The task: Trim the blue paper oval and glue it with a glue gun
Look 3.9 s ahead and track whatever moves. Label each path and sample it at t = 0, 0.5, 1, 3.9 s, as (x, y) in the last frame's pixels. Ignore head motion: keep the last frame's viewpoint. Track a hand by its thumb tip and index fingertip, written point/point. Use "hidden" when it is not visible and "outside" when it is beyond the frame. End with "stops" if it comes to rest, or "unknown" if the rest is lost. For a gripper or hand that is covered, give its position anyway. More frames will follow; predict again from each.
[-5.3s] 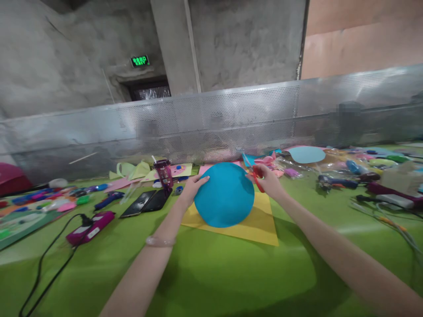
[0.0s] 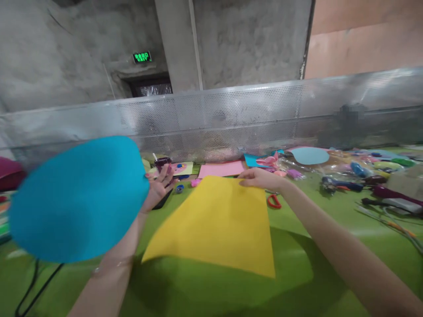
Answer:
blue paper oval: (79, 201) (145, 183) (183, 172) (185, 173)
yellow paper sheet: (219, 225) (258, 179) hidden (283, 186)
right hand: (241, 186)/(238, 186) (279, 157)/(274, 159) unknown

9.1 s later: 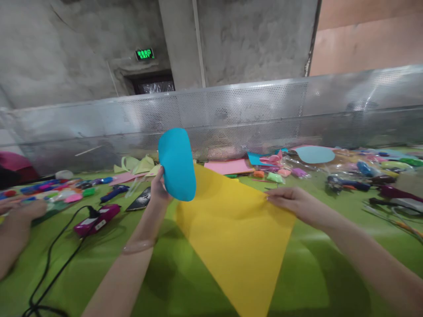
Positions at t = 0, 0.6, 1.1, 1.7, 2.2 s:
blue paper oval: (177, 164) (178, 163) (184, 173) (218, 196) (220, 172)
yellow paper sheet: (237, 236) (231, 255) (233, 224) (239, 225) (239, 225)
left hand: (164, 166)/(171, 162) (161, 165)/(171, 161) (179, 171)/(185, 173) (202, 175)/(203, 171) (202, 181)/(202, 179)
right hand: (270, 196)/(261, 199) (268, 217)/(262, 220) (252, 194)/(247, 192) (235, 182)/(235, 178) (243, 175)/(242, 175)

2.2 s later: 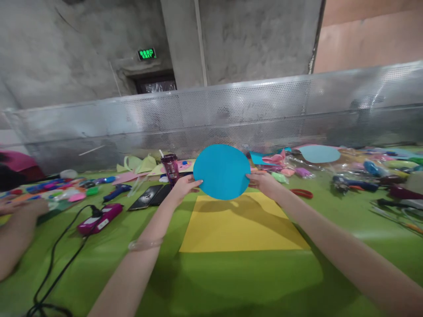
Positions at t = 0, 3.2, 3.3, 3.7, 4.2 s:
blue paper oval: (222, 172) (225, 179) (227, 182) (224, 189) (224, 189)
red-handled scissors: (299, 193) (281, 158) (278, 160) (262, 173) (262, 175)
right hand: (246, 175)/(245, 175) (284, 171)/(290, 174) unknown

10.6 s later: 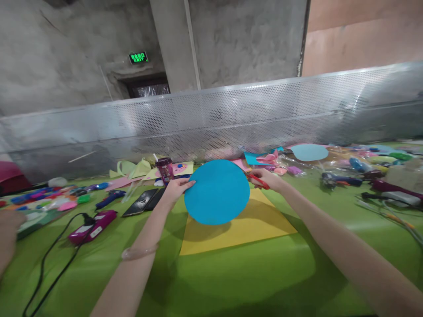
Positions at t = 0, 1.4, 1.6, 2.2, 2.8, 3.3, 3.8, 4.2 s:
blue paper oval: (217, 192) (216, 194) (216, 194) (216, 197) (217, 198) stops

